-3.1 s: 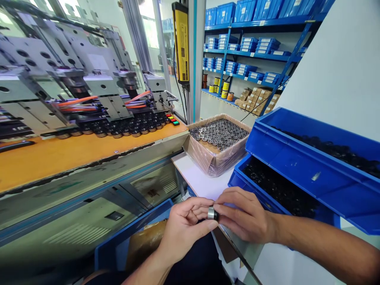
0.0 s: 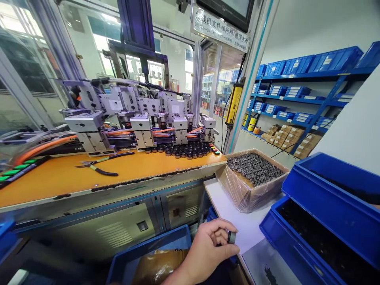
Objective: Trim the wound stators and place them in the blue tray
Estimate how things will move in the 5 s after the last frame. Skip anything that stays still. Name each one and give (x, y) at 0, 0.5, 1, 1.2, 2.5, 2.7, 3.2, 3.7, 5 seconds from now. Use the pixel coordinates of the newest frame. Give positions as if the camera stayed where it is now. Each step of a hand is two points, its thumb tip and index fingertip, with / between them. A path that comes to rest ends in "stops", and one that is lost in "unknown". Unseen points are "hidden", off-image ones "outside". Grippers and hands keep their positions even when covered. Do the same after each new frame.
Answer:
metal stator core with black plastic inserts: (232, 237) (230, 241) (232, 235) (240, 238) (262, 250) (263, 250) (261, 247) (265, 247) hidden
left hand: (242, 253)/(236, 234) (242, 257)/(235, 237) (242, 250)/(237, 230) (250, 254)/(246, 232) (272, 267)/(263, 243) (269, 265)/(266, 241) (266, 257)/(261, 238) (265, 249)/(263, 242) (164, 153)/(162, 154)

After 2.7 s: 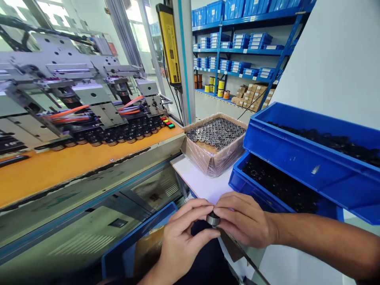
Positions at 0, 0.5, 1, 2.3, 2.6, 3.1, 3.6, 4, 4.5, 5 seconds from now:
metal stator core with black plastic inserts: hidden hidden hidden hidden hidden hidden hidden (185, 202) (210, 225) (208, 222)
left hand: (221, 230)/(216, 210) (218, 224)/(213, 207) (216, 217)/(215, 210) (82, 143)/(79, 146) (129, 137)/(128, 130) (205, 139)/(202, 135) (211, 144)/(208, 142) (188, 208)/(190, 196) (218, 236)/(214, 212) (216, 234)/(211, 211)
right hand: (221, 222)/(214, 216) (221, 220)/(214, 216) (221, 218)/(215, 214) (230, 192)/(224, 181) (249, 177)/(244, 174) unknown

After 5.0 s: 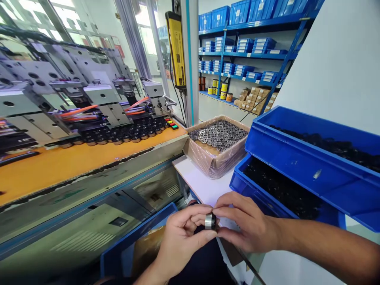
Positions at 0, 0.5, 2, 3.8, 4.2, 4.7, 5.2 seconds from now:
metal stator core with black plastic inserts: (210, 222) (210, 225) (211, 229) (192, 220) (192, 214) (212, 219) (209, 220)
left hand: (216, 234)/(212, 211) (218, 239)/(215, 214) (221, 243)/(218, 218) (205, 233)/(201, 214) (202, 226)/(200, 206) (223, 232)/(219, 209) (220, 232)/(215, 210)

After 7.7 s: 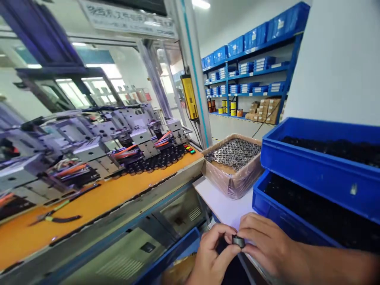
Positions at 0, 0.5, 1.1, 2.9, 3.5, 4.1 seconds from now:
metal stator core with black plastic inserts: hidden hidden hidden (200, 236) (232, 242) (232, 241)
left hand: (241, 247)/(238, 238) (139, 178)/(135, 181) (143, 171)/(142, 168) (206, 247)/(204, 227) (240, 255)/(237, 231) (240, 254)/(235, 230)
right hand: (245, 242)/(238, 246) (245, 239)/(234, 223) (275, 195)/(270, 194) (265, 186)/(263, 187) (243, 238)/(234, 236) (246, 252)/(235, 237)

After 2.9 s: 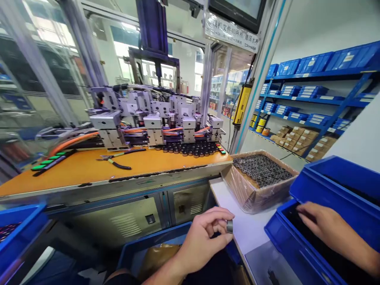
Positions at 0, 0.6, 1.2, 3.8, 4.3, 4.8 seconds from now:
metal stator core with black plastic inserts: (230, 226) (259, 245) (259, 244) (240, 244) (231, 237) (237, 231)
left hand: (234, 239)/(236, 221) (266, 260)/(263, 239) (264, 260)/(263, 237) (255, 264)/(251, 242) (246, 254)/(240, 235) (247, 248)/(243, 227)
right hand: (295, 212)/(291, 212) (272, 247)/(265, 241) (274, 260)/(267, 241) unknown

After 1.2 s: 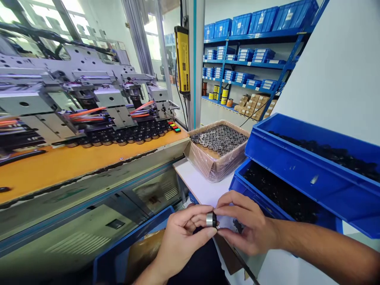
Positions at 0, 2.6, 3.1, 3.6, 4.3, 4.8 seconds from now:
metal stator core with black plastic inserts: (210, 219) (189, 228) (179, 225) (188, 215) (211, 223) (195, 244)
left hand: (216, 231)/(214, 209) (204, 243)/(200, 221) (192, 239)/(191, 218) (198, 229)/(195, 208) (221, 238)/(215, 213) (209, 261)/(201, 234)

